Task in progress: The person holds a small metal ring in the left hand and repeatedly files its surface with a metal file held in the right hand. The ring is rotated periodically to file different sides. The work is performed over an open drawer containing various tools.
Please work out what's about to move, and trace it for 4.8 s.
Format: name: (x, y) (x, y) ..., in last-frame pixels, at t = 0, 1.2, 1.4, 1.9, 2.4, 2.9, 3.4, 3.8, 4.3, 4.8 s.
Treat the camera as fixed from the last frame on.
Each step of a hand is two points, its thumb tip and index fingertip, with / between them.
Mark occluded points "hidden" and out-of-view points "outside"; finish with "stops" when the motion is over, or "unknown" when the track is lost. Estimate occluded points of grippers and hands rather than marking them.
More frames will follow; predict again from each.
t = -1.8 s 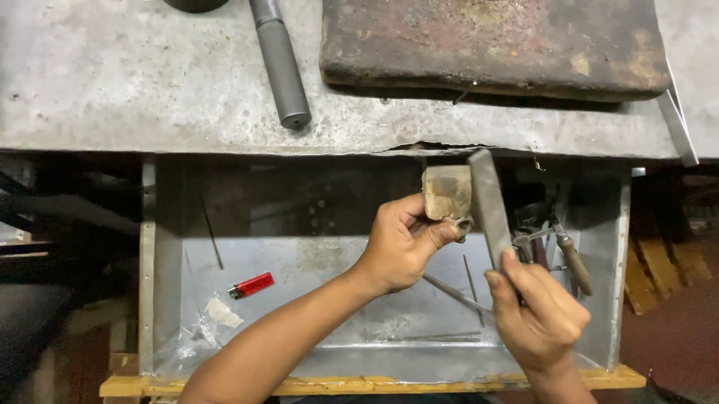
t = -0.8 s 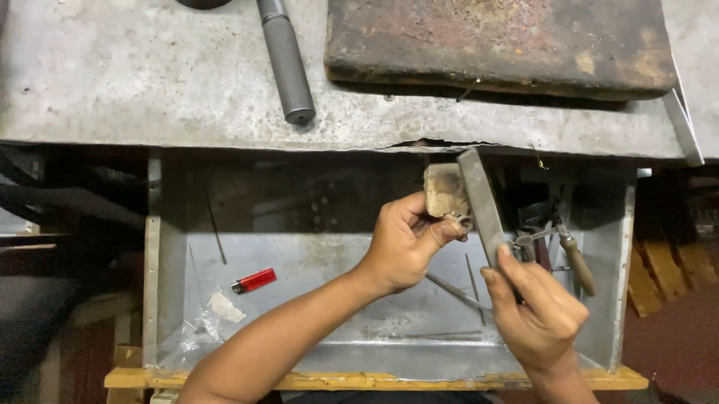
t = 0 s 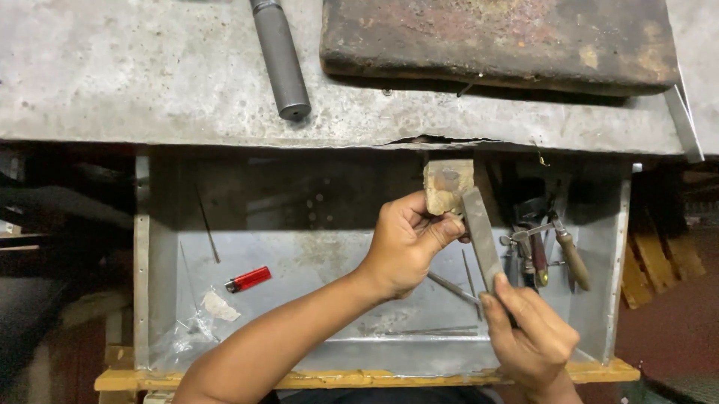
small silver metal ring: (462, 222) (465, 224) (471, 226) (488, 270) (498, 270) (515, 285) (520, 292) (506, 272) (470, 225) (466, 224)
large flat metal file: (488, 260) (483, 228) (539, 229) (535, 241) (565, 239) (588, 238) (572, 242) (567, 239) (513, 239) (486, 243)
left hand: (463, 222)/(459, 220) (465, 222)/(459, 222) (463, 228)/(468, 218) (486, 267)/(488, 266) (487, 259)/(494, 263) (505, 284)/(510, 280) (510, 301)/(518, 290) (504, 278)/(505, 272) (461, 236)/(462, 222) (455, 234)/(456, 222)
right hand: (485, 296)/(497, 279) (483, 266)/(495, 249) (512, 259)/(561, 213) (494, 278)/(568, 240) (509, 277)/(572, 246) (522, 284)/(584, 252) (521, 287)/(577, 243) (515, 278)/(576, 240) (508, 287)/(530, 255) (488, 283)/(496, 269)

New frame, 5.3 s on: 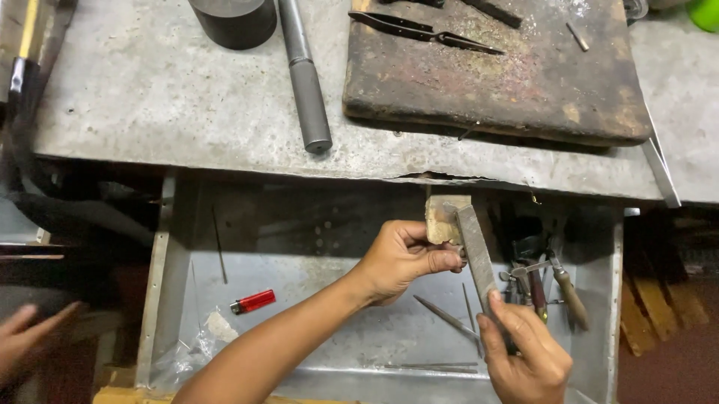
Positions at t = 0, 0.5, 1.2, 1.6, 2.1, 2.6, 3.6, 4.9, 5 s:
large flat metal file: (482, 275) (484, 277) (484, 277) (484, 279) (484, 280) (482, 276) (486, 292) (491, 304) (482, 276)
right hand: (482, 314)/(491, 298) (483, 318)/(493, 300) (485, 319)/(493, 300) (483, 323)/(494, 302) (485, 322)/(498, 301) (483, 320)/(493, 300) (487, 333)/(497, 313) (491, 335)/(500, 321) (484, 308)/(491, 295)

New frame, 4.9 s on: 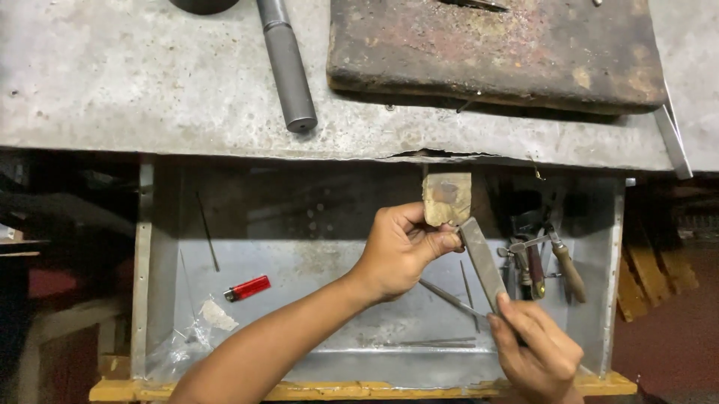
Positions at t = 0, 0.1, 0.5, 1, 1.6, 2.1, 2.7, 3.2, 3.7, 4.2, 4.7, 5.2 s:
small silver metal ring: (458, 233) (459, 232) (458, 231) (467, 239) (486, 263) (486, 265) (483, 266) (475, 260) (461, 237) (459, 234) stops
large flat metal file: (491, 283) (482, 256) (493, 282) (524, 236) (534, 247) (536, 247) (533, 247) (527, 250) (490, 273) (485, 281) (503, 275) (504, 264)
left hand: (459, 240)/(456, 231) (461, 239)/(455, 235) (460, 237)/(454, 232) (464, 247)/(452, 244) (486, 274)/(481, 265) (487, 278)/(483, 269) (480, 256)/(483, 265) (470, 265)/(471, 262) (452, 244)/(453, 234) (457, 239)/(459, 227) stops
right hand: (491, 314)/(500, 300) (484, 288)/(491, 275) (493, 314)/(500, 300) (487, 269)/(541, 234) (482, 272)/(540, 243) (477, 276)/(543, 246) (477, 277)/(531, 246) (473, 273)/(529, 242) (494, 313)/(503, 290) (485, 315)/(494, 298) (498, 312)/(507, 299) (500, 302)/(510, 285)

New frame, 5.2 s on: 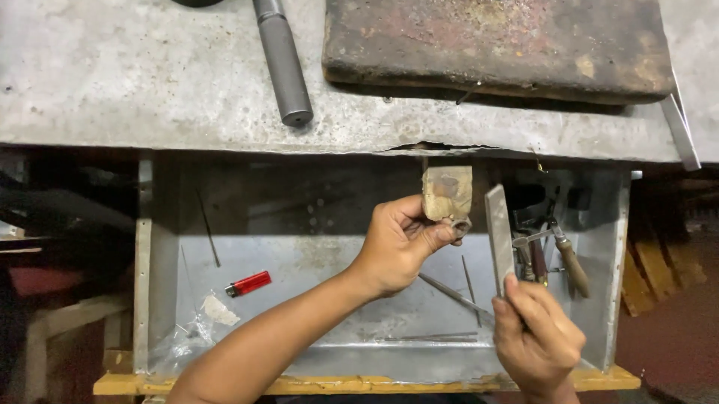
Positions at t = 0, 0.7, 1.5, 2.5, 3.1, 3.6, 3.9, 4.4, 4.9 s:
large flat metal file: (503, 259) (485, 280) (485, 230) (479, 230) (498, 236) (484, 243) (483, 269) (519, 229) (489, 219)
right hand: (499, 297)/(509, 281) (488, 312)/(494, 297) (487, 270)/(493, 258) (482, 264)/(486, 249) (496, 276)/(501, 262) (486, 282)/(490, 271) (485, 302)/(489, 289) (519, 285)/(532, 254) (499, 270)/(501, 244)

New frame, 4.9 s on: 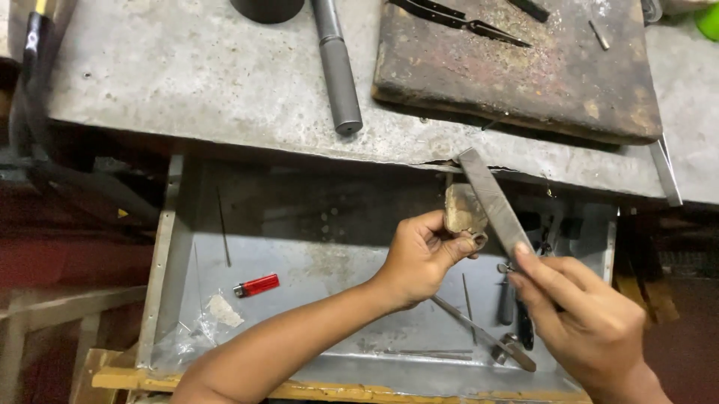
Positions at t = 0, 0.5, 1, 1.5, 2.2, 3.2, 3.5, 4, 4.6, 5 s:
large flat metal file: (509, 229) (502, 226) (515, 214) (490, 222) (560, 243) (551, 269) (513, 265) (490, 263) (484, 253) (491, 299)
right hand: (515, 276)/(520, 251) (504, 271)/(510, 246) (518, 263)/(527, 240) (498, 267)/(499, 243) (557, 292)/(558, 273) (577, 376)/outside (511, 313)/(526, 293) (488, 295)/(494, 287) (483, 288)/(491, 279) (487, 326)/(494, 318)

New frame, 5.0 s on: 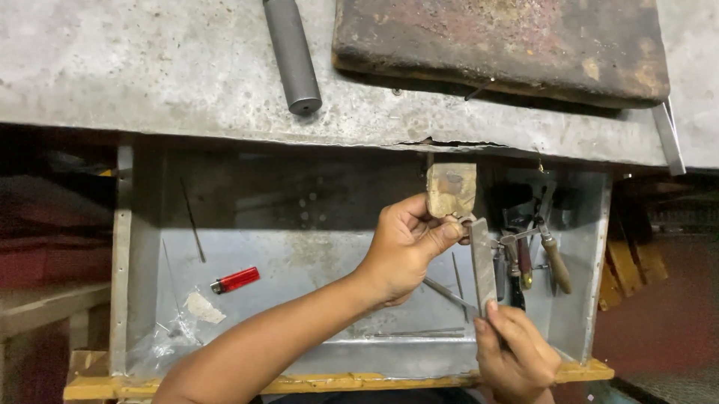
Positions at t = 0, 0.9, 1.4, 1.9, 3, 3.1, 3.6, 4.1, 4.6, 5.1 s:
large flat metal file: (485, 285) (506, 243) (489, 236) (489, 237) (496, 243) (503, 270) (502, 264) (507, 254) (495, 243) (481, 235)
right hand: (481, 313)/(488, 304) (492, 282)/(500, 274) (486, 277)/(495, 268) (491, 280)/(500, 269) (495, 283)/(502, 273) (495, 305)/(504, 296) (494, 298)/(501, 289) (497, 291)/(504, 282) (494, 282)/(500, 270) (488, 275)/(493, 264)

